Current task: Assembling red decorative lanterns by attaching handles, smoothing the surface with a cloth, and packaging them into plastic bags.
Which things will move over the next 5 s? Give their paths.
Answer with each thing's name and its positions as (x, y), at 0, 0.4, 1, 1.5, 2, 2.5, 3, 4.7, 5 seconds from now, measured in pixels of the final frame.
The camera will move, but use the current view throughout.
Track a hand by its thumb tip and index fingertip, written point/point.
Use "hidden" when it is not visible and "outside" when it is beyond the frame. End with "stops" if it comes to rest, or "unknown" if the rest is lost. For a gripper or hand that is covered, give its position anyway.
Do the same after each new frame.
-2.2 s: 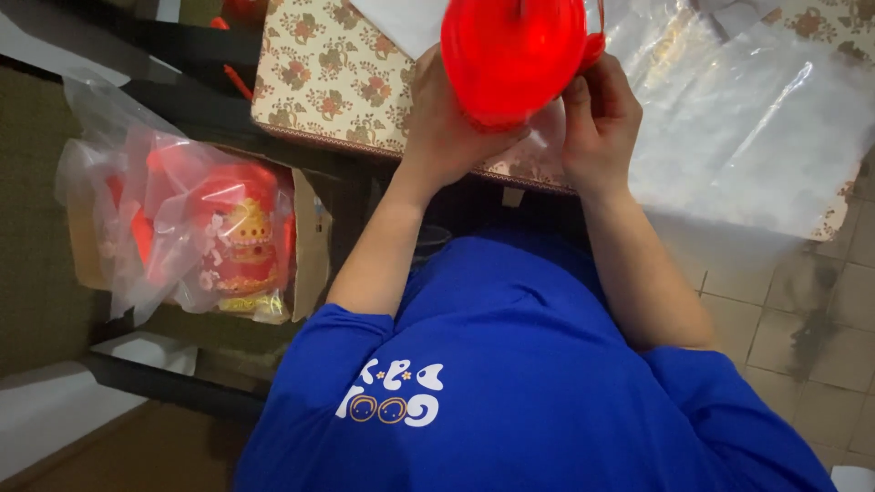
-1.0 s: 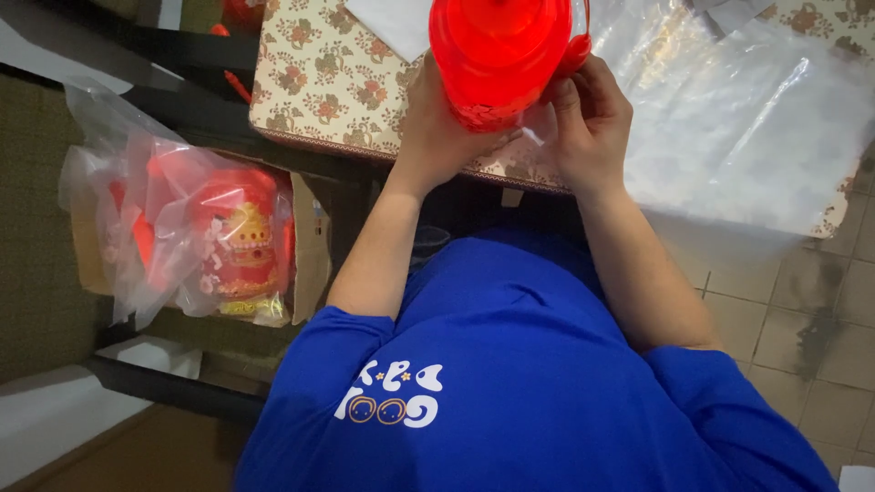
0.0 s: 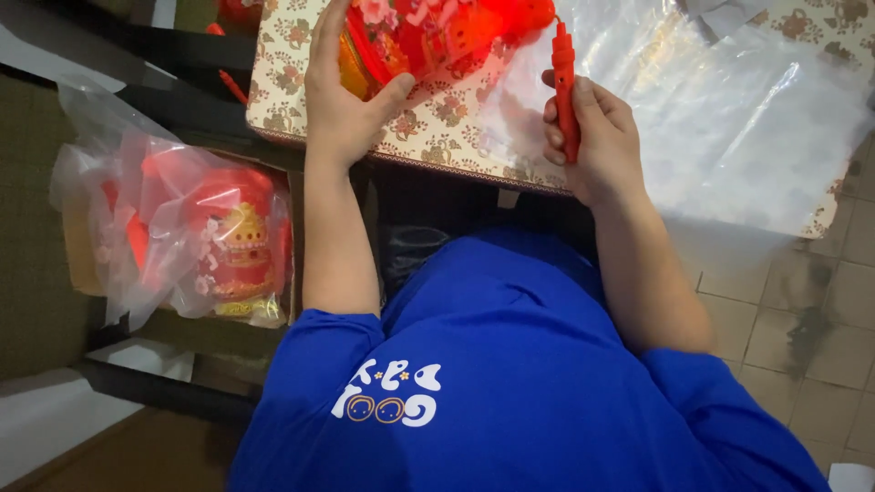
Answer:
red handle stick: (565, 90) (564, 95) (557, 84) (548, 82) (538, 82) (543, 84) (544, 85) (616, 86) (609, 78)
left hand: (407, 74)/outside (497, 118)/(496, 107) (550, 73)/(561, 84) (539, 68)/(549, 72) (508, 54)/(529, 45) stops
right hand: (578, 78)/(542, 78) (573, 79)/(540, 86) (558, 84)/(551, 121) (549, 80)/(558, 125) (536, 103)/(532, 80) (539, 99)/(538, 74) (543, 97)/(539, 81) (654, 95)/(630, 73) (643, 88)/(622, 78)

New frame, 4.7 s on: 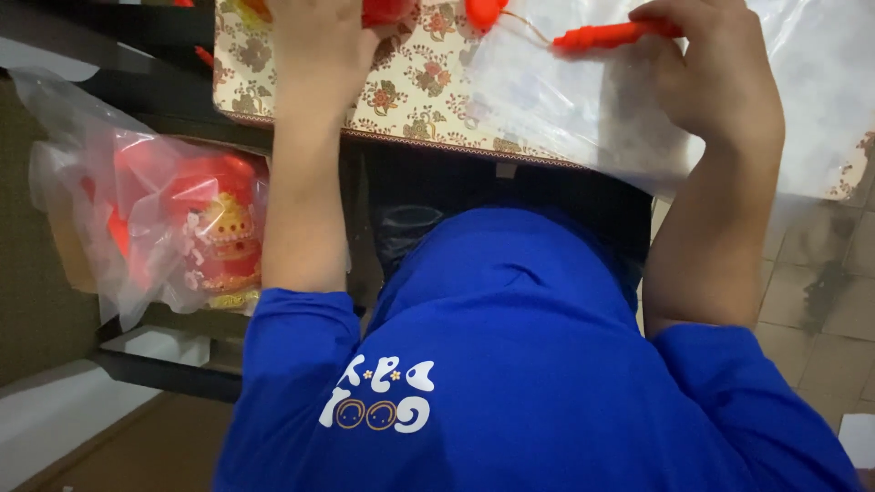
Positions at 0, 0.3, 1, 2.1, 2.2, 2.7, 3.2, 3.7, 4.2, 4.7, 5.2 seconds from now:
red handle stick: (618, 34) (610, 26) (540, 63) (532, 62) (535, 63) (537, 63) (542, 63) (542, 59) (542, 52) (548, 59) (549, 59)
right hand: (663, 42)/(635, 17) (649, 35)/(625, 24) (579, 62)/(553, 60) (564, 50)/(555, 58) (552, 54)/(557, 52) (552, 60)/(559, 49) (545, 60)/(558, 44) (554, 55)/(560, 43) (550, 59)/(557, 39) (552, 60)/(563, 36) (548, 66)/(561, 36)

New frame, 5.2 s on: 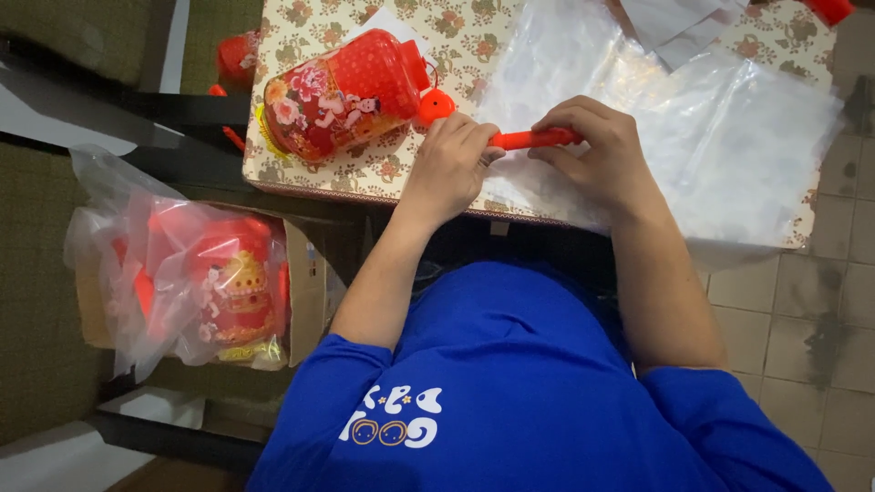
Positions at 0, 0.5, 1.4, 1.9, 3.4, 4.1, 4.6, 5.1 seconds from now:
red handle stick: (526, 139) (529, 140) (524, 144) (540, 103) (540, 118) hidden hidden hidden
small dark battery: hidden hidden (476, 151) (487, 129) (477, 55) stops
small dark battery: hidden hidden hidden hidden (481, 144) (510, 42) (489, 43) (486, 44)
left hand: (506, 153)/(496, 136) (504, 152)/(499, 133) (460, 112)/(506, 130) (477, 128)/(485, 144) (469, 90)/(493, 99) (433, 138)/(451, 133) (454, 151)/(472, 136) (474, 159)/(490, 138)
right hand: (526, 145)/(534, 122) (528, 149)/(532, 127) (525, 150)/(522, 125) (551, 107)/(568, 64) (498, 140)/(486, 126) (507, 48)/(514, 40) (491, 50)/(495, 45) (528, 39)/(534, 53)

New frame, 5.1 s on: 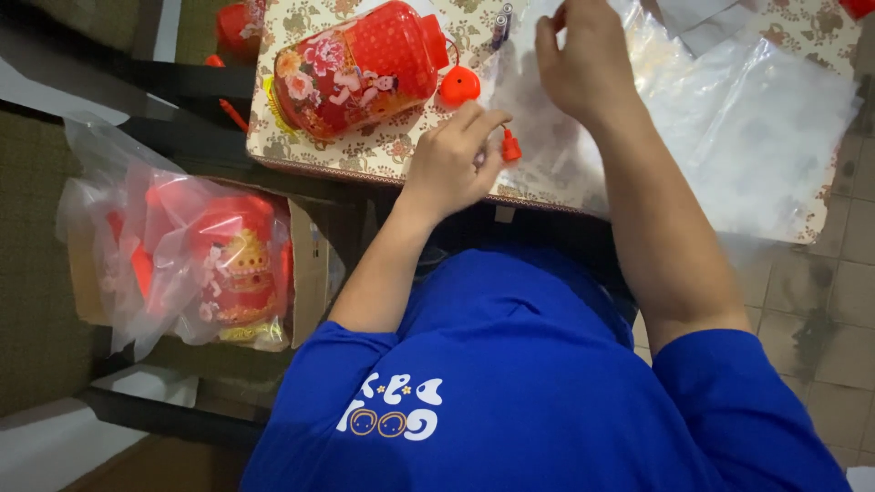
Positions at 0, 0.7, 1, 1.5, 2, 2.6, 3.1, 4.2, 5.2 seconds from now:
red handle stick: hidden (585, 107) (574, 117) (558, 121) (561, 122) (559, 129) stops
left hand: (491, 142)/(510, 121) (528, 150)/(524, 129) (533, 144)/(525, 117) (527, 140)/(522, 108) stops
right hand: (552, 17)/(557, 33) (638, 81)/(634, 69) (628, 101)/(617, 96) (613, 107)/(597, 103) (600, 116)/(593, 101) (584, 119)/(585, 113) (577, 121)/(590, 104) (588, 123)/(594, 113) (586, 122)/(584, 120)

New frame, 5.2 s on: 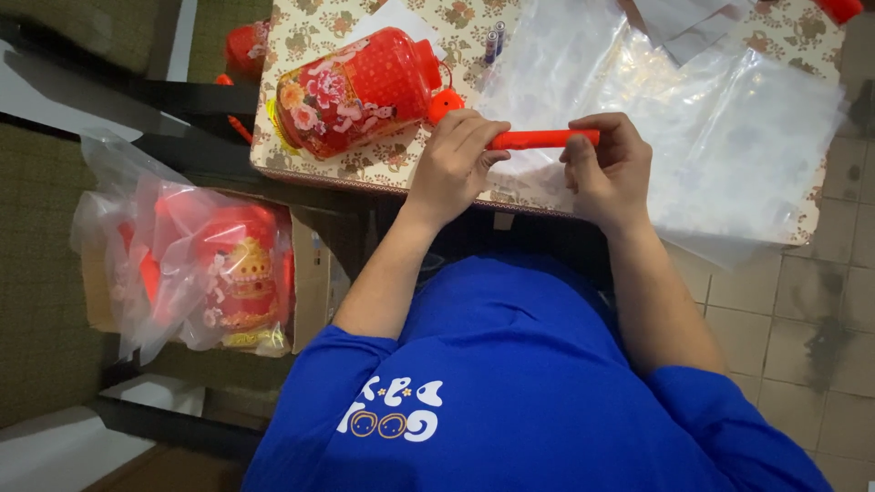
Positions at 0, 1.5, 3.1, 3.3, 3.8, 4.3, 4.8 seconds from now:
red handle stick: (541, 138) (536, 146) (524, 121) (544, 119) (525, 132) (506, 146) (505, 141)
white wiping cloth: hidden hidden (543, 63) (516, 140) (489, 144) (539, 150) (505, 158)
left hand: (514, 152)/(511, 126) (514, 160)/(508, 136) (500, 147)/(490, 119) (484, 147)/(491, 121) (485, 148)/(490, 138) (479, 154)/(496, 133) (483, 152)/(491, 139)
right hand: (571, 133)/(570, 131) (526, 160)/(544, 134) (585, 92)/(596, 97) (556, 131)/(559, 126) (503, 130)/(507, 125) (543, 149)/(559, 136) (517, 158)/(537, 143)

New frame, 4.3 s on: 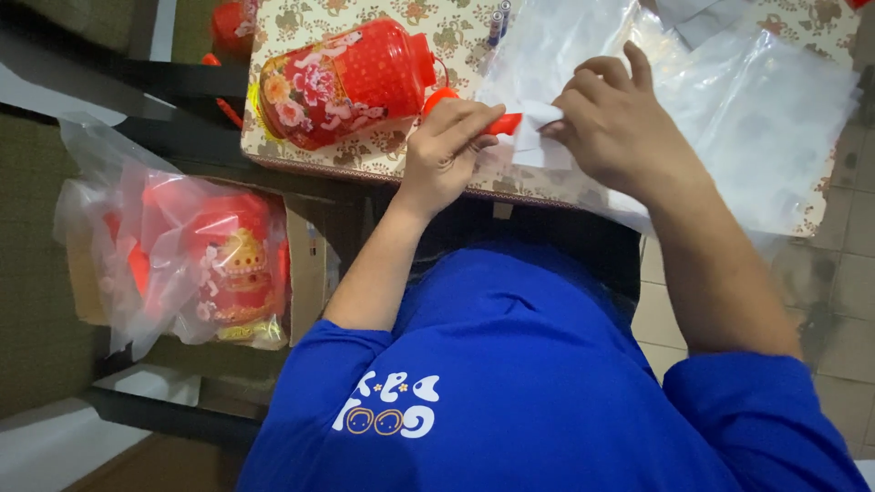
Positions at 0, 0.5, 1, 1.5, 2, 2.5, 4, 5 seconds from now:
red handle stick: (509, 124) (508, 119) (507, 114) (509, 117) (512, 119) (513, 120) (561, 96) (529, 119)
white wiping cloth: (541, 130) (507, 138) (558, 101) (561, 119) (581, 81) (589, 71) (511, 115) (581, 80)
left hand: (480, 134)/(498, 110) (485, 132)/(493, 117) (483, 131)/(478, 105) (489, 135)/(480, 107) (503, 146)/(487, 124) (506, 143)/(489, 124) (509, 148)/(491, 136) (509, 147)/(503, 127)
right hand: (546, 128)/(562, 114) (519, 137)/(540, 122) (571, 104)/(555, 80) (565, 115)/(571, 93) (591, 83)/(553, 94) (589, 75)/(589, 62) (535, 120)/(528, 122) (604, 89)/(585, 104)

